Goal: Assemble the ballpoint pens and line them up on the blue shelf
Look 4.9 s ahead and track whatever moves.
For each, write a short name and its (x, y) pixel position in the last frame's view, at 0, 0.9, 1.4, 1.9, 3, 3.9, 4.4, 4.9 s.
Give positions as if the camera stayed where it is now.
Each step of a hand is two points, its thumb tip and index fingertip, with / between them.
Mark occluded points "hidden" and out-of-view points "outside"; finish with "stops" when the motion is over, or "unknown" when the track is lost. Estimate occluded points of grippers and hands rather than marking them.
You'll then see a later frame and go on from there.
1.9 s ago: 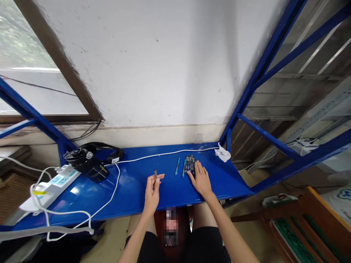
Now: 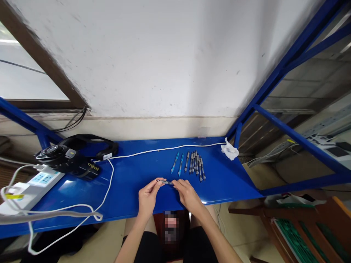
left hand: (161, 180)/(162, 179) (163, 183)/(158, 182) (165, 184)/(162, 176) (167, 184)/(167, 180) (166, 182)/(164, 187) (160, 179)/(160, 180) (165, 182)/(164, 182) (169, 186)/(168, 185)

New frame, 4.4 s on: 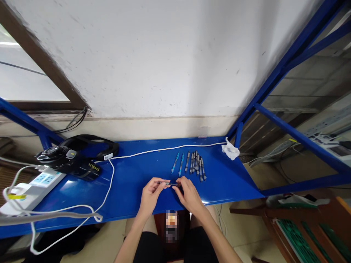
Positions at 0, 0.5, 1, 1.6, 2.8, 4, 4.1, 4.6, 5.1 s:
gray ballpoint pen: (169, 185) (169, 186) (169, 187) (170, 187) (169, 186) (170, 187) (170, 188) (172, 189) (185, 196)
left hand: (165, 182)/(165, 182) (170, 186)/(169, 185) (171, 187)/(170, 187) (171, 188)/(170, 189) (170, 187)/(169, 187) (169, 187)/(168, 188) (169, 187)/(168, 188) (170, 189)/(171, 190) (174, 197)/(182, 193)
right hand: (175, 187)/(175, 184) (176, 188)/(171, 185) (176, 189)/(171, 188) (175, 190)/(172, 188) (175, 190)/(171, 184) (175, 189)/(173, 190) (174, 189)/(173, 190) (175, 189)/(175, 194) (183, 193)/(183, 202)

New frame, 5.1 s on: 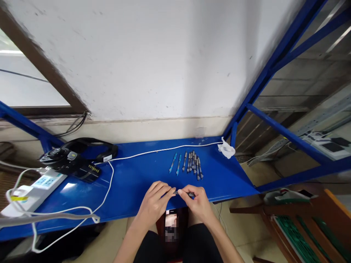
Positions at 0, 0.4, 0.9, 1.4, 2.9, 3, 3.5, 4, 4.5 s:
gray ballpoint pen: (182, 193) (188, 195) (216, 192) (223, 196) hidden hidden hidden hidden hidden
turquoise ballpoint pen: (173, 163) (173, 163) (173, 163) (173, 166) (177, 162) (178, 160) (167, 150) stops
left hand: (171, 194)/(179, 190) (182, 207)/(184, 194) (173, 176)/(176, 168) (165, 174)/(170, 169) (172, 172)/(175, 170) (175, 166)/(178, 166) (162, 147)/(166, 145) (166, 149)/(172, 147) (167, 147)/(168, 145)
right hand: (180, 189)/(180, 199) (199, 185)/(196, 188) (231, 176)/(227, 186) (241, 181)/(237, 190) (179, 174)/(182, 159) (175, 163)/(170, 156) (168, 152)/(167, 154) (170, 151)/(170, 150) (168, 152)/(169, 148)

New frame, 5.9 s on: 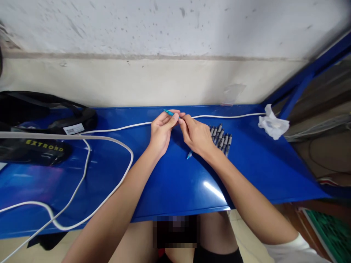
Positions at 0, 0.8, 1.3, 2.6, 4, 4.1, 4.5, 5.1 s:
turquoise ballpoint pen: (175, 116) (177, 117) (177, 117) (171, 114) (167, 113) (171, 113) (178, 117) (178, 117)
left hand: (180, 115)/(179, 113) (182, 115)/(178, 115) (180, 112)/(178, 118) (162, 105)/(166, 113) (170, 109)/(168, 115) (174, 111)/(172, 115) (186, 120)/(182, 117) (185, 118)/(184, 116)

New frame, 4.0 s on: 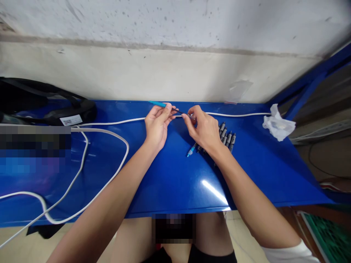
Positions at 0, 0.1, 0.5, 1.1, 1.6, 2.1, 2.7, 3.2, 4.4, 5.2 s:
turquoise ballpoint pen: (168, 107) (173, 108) (180, 112) (179, 112) (177, 111) (177, 110) (176, 110) (176, 111) (182, 106) (216, 120)
left hand: (172, 103)/(169, 110) (176, 106)/(174, 110) (188, 115)/(184, 112) (187, 113)/(186, 112) (184, 112)/(184, 110) (183, 111)/(184, 109) (183, 110)/(183, 109) (182, 110)/(183, 109) (160, 95)/(177, 107) (153, 94)/(171, 106)
right hand: (183, 116)/(187, 115) (182, 117)/(186, 117) (184, 119)/(186, 114) (185, 118)/(182, 116) (183, 118)/(182, 114) (184, 118)/(181, 117) (184, 117)/(181, 117) (183, 118)/(182, 117) (184, 113)/(188, 115) (235, 103)/(230, 118)

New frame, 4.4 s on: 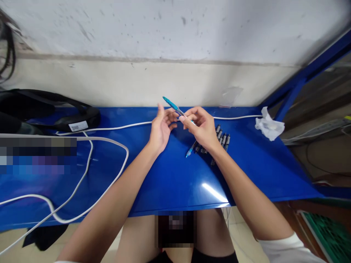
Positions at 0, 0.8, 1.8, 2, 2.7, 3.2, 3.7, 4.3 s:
turquoise ballpoint pen: (179, 111) (211, 123) (227, 102) (240, 143) hidden hidden hidden hidden
bunch of ballpoint pens: (217, 142) (217, 142) (217, 142) (217, 142) (209, 142) (205, 139) (191, 140) (169, 140)
left hand: (160, 102)/(175, 112) (153, 101)/(170, 111) (177, 112)/(183, 120) (188, 120)/(187, 125) (202, 144)/(209, 133) (201, 143)/(207, 132) (192, 151)/(192, 134) (169, 145)/(170, 129)
right hand: (181, 117)/(184, 119) (227, 107)/(224, 120) (246, 100)/(218, 106) (235, 145)/(230, 133) (209, 141)/(222, 129) (198, 141)/(206, 125) (186, 143)/(191, 127) (164, 138)/(165, 122)

